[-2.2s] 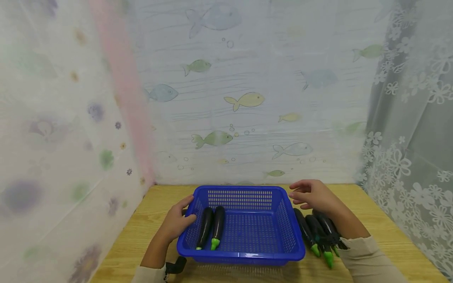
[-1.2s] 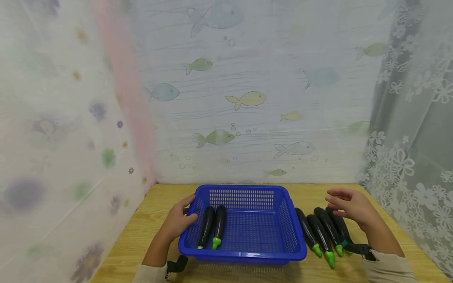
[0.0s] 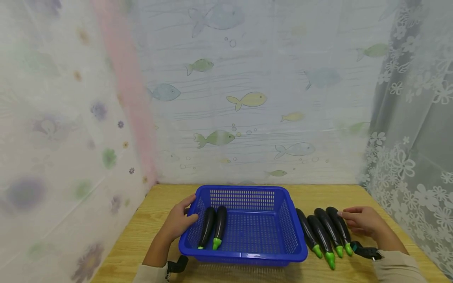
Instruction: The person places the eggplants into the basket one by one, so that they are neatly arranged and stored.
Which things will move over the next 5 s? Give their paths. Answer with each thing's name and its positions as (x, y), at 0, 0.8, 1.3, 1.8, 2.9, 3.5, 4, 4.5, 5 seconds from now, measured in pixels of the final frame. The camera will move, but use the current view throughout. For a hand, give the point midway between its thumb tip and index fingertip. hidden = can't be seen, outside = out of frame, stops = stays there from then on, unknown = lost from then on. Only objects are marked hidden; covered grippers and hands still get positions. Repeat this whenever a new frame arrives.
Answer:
dark purple eggplant with green stem: (340, 227) (341, 227) (342, 226) (341, 220) (332, 204) (320, 198) (309, 197) (297, 199) (286, 201)
right hand: (339, 211) (335, 214) (337, 212) (338, 206) (329, 190) (318, 183) (306, 182) (295, 183) (283, 185)

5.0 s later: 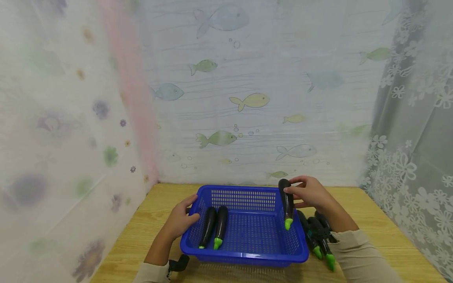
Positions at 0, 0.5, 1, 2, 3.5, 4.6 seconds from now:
dark purple eggplant with green stem: (287, 202) (274, 205) (261, 210) (248, 222) (234, 226) (233, 226)
right hand: (284, 186) (272, 189) (258, 195) (247, 207) (235, 214) (235, 212)

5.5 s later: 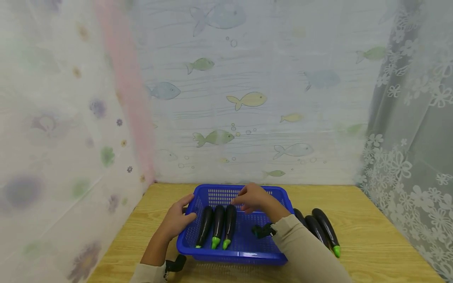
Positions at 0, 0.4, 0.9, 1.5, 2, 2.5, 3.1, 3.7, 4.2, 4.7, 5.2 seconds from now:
right hand: (233, 199) (242, 195) (257, 191) (279, 189) (296, 190) (313, 192) (323, 202) (322, 210) stops

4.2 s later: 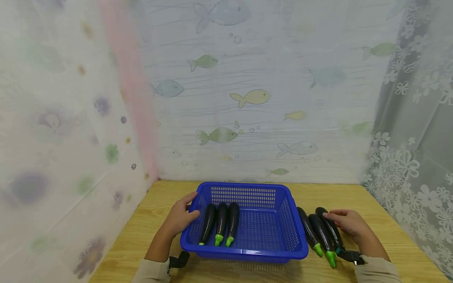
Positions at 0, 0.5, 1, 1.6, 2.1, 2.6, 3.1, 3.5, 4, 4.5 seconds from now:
dark purple eggplant with green stem: (331, 227) (331, 227) (330, 227) (328, 217) (323, 210) (313, 205) (300, 203) (289, 204) (282, 205) (271, 207)
right hand: (324, 212) (324, 213) (325, 212) (327, 202) (322, 196) (312, 190) (299, 188) (289, 190) (280, 190) (270, 192)

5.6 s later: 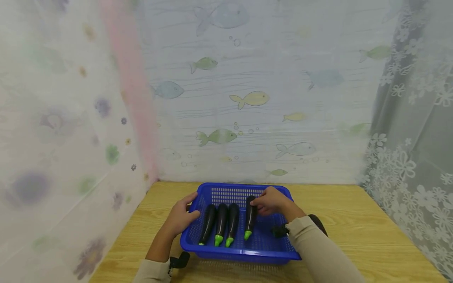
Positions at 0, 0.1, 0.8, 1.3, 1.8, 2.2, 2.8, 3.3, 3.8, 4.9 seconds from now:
dark purple eggplant with green stem: (251, 216) (250, 217) (246, 222) stops
right hand: (251, 204) (250, 204) (247, 210) (246, 212) (246, 212) (246, 212) (249, 208) (250, 199) (262, 191) (304, 195)

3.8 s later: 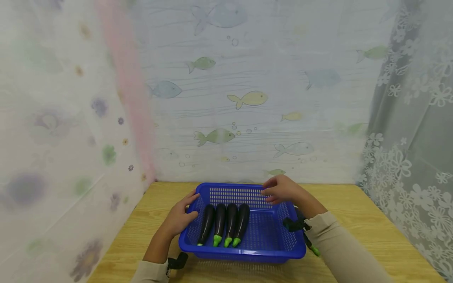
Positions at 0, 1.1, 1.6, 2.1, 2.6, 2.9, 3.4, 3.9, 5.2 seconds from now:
dark purple eggplant with green stem: (319, 232) (319, 232) (319, 232) (319, 232) (321, 235) (319, 235) (319, 235) (321, 235) (313, 212)
right hand: (260, 191) (302, 194) (312, 207) (315, 216) (318, 219) (319, 221) (317, 224) (318, 223) (313, 200)

